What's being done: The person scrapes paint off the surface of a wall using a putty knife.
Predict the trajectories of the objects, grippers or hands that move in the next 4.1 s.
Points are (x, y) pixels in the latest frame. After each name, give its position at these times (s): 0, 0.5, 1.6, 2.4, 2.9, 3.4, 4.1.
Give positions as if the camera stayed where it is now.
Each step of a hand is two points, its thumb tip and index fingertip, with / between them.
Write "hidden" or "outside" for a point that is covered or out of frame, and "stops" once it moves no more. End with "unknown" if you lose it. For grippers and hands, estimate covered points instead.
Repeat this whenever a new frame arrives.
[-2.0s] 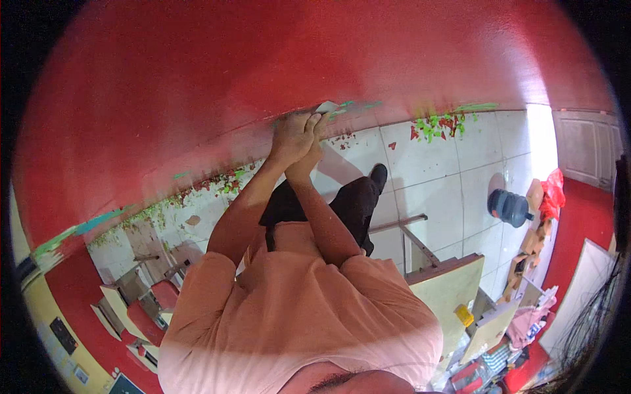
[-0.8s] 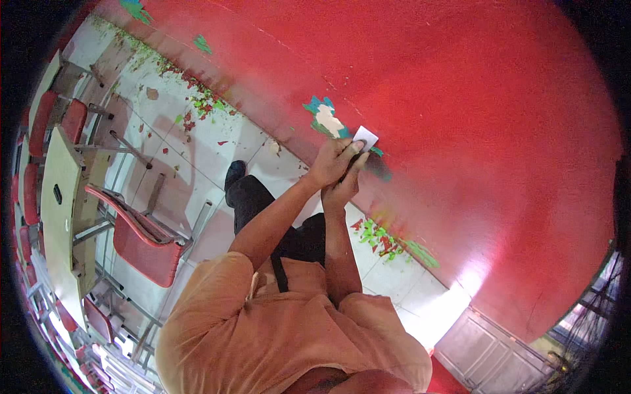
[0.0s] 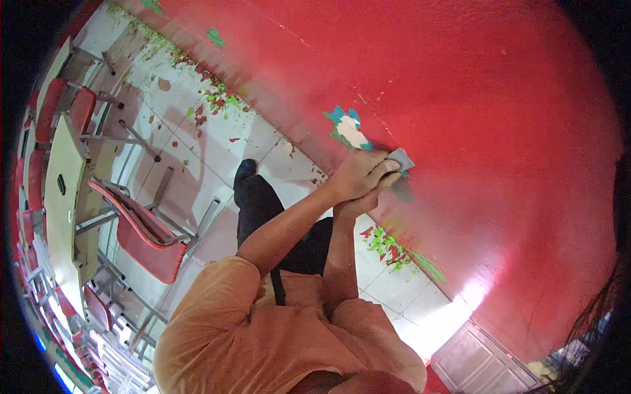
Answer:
metal putty knife: (394, 164) (401, 163) (378, 154) (421, 178) (386, 124) (365, 95) (282, 33)
left hand: (393, 165)/(385, 169) (398, 166)/(392, 168) (376, 154)/(366, 164) (418, 178)/(431, 201) (392, 137)/(412, 157) (375, 111)/(389, 141) (279, 31)/(300, 56)
right hand: (364, 174)/(381, 166) (363, 171)/(378, 164) (356, 165)/(375, 163) (422, 212)/(431, 188) (392, 182)/(401, 147) (365, 150)/(374, 114) (273, 58)/(277, 26)

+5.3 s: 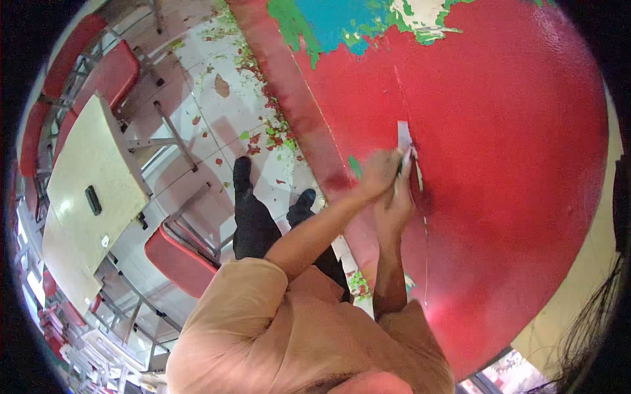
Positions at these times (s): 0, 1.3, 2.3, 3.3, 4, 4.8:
metal putty knife: (404, 142) (393, 118) (351, 205) (388, 105) (389, 99) (377, 112)
left hand: (403, 153)/(397, 171) (392, 116)/(393, 121) (378, 60)/(408, 54) (387, 60)/(370, 77) (357, 36)/(369, 50) (387, 116)/(368, 123)
right hand: (388, 186)/(410, 164) (379, 142)/(398, 117) (345, 192)/(360, 198) (372, 87)/(391, 108) (368, 78)/(393, 99) (339, 95)/(363, 104)

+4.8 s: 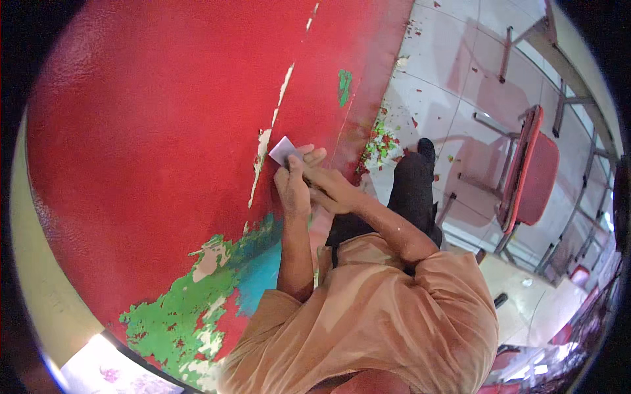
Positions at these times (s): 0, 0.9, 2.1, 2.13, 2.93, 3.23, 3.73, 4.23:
metal putty knife: (288, 157) (259, 172) (287, 131) (286, 128) (299, 108) (311, 103) (299, 104) (316, 113)
left hand: (282, 154)/(303, 149) (276, 161)/(298, 166) (300, 125)/(321, 133) (297, 120)/(319, 129) (310, 106)/(329, 115) (314, 95)/(340, 108) (315, 100)/(330, 113) (329, 106)/(352, 117)
right hand: (309, 191)/(296, 172) (310, 169)/(305, 163) (330, 138)/(327, 144) (329, 136)/(328, 142) (326, 111)/(318, 122) (330, 115)/(325, 115) (325, 122)/(318, 118) (344, 122)/(337, 122)

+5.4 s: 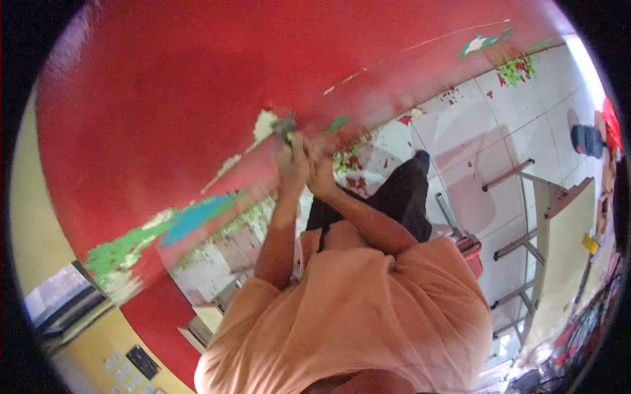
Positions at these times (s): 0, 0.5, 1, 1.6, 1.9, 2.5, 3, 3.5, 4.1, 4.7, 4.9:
metal putty knife: (286, 131) (292, 142) (277, 125) (278, 134) (273, 126) (286, 100) (271, 118) (300, 124) (315, 101) (299, 90) (289, 87)
left hand: (297, 130)/(304, 146) (303, 139)/(318, 155) (289, 126)/(309, 145) (288, 128)/(304, 144) (284, 118)/(299, 137) (298, 112)/(309, 129) (284, 116)/(300, 132) (307, 118)/(322, 136) (317, 100)/(344, 110) (307, 105)/(346, 112) (293, 87)/(329, 90)
right hand: (292, 156)/(292, 140) (320, 158)/(313, 148) (310, 149)/(302, 130) (308, 149)/(299, 137) (300, 146)/(289, 130) (294, 140)/(291, 118) (296, 146)/(288, 125) (329, 145)/(327, 124) (354, 128)/(353, 113) (343, 144)/(339, 111) (323, 137)/(317, 100)

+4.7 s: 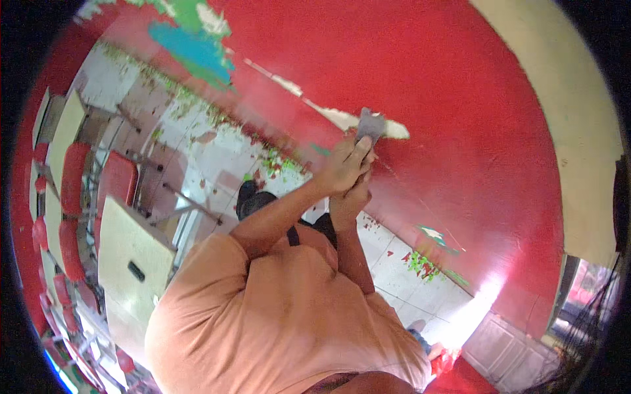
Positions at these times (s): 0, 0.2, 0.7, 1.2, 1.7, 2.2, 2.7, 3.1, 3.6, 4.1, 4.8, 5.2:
metal putty knife: (369, 131) (376, 128) (361, 140) (372, 135) (366, 138) (356, 134) (360, 134) (354, 131) (332, 132) (326, 125) (353, 130) (344, 115)
left hand: (364, 145)/(362, 171) (378, 133)/(377, 156) (359, 147)/(353, 168) (371, 145)/(361, 167) (370, 141)/(357, 160) (361, 141)/(349, 157) (365, 139)/(351, 160) (358, 138)/(348, 158) (335, 140)/(326, 161) (324, 140)/(313, 151) (289, 92)/(316, 100) (302, 79)/(329, 94)
right hand: (335, 177)/(356, 162) (345, 166)/(368, 149) (324, 174)/(345, 163) (332, 171)/(351, 160) (329, 164)/(344, 154) (334, 155)/(344, 148) (347, 162)/(340, 152) (308, 167)/(333, 154) (301, 164)/(323, 154) (315, 169)/(349, 167) (314, 124)/(349, 137) (308, 100)/(338, 117)

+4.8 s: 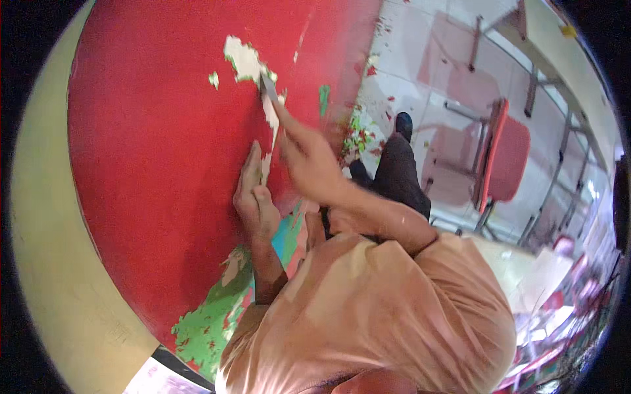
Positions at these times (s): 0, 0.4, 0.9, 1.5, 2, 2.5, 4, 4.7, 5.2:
metal putty knife: (273, 98) (263, 114) (275, 100) (272, 116) (272, 109) (273, 74) (277, 89) (270, 100) (271, 63)
left hand: (261, 179)/(263, 143) (242, 177)/(250, 136) (266, 194)/(254, 154) (262, 204)/(254, 174) (260, 207)/(262, 186) (264, 209)/(264, 189) (277, 203)/(279, 190) (252, 150)/(250, 126) (279, 166)/(278, 155)
right hand: (285, 136)/(283, 98) (264, 153)/(268, 117) (280, 140)/(280, 108) (278, 135)/(278, 100) (275, 128)/(272, 115) (271, 118)/(265, 98) (288, 144)/(282, 114) (279, 120)/(271, 93) (280, 105)/(271, 75)

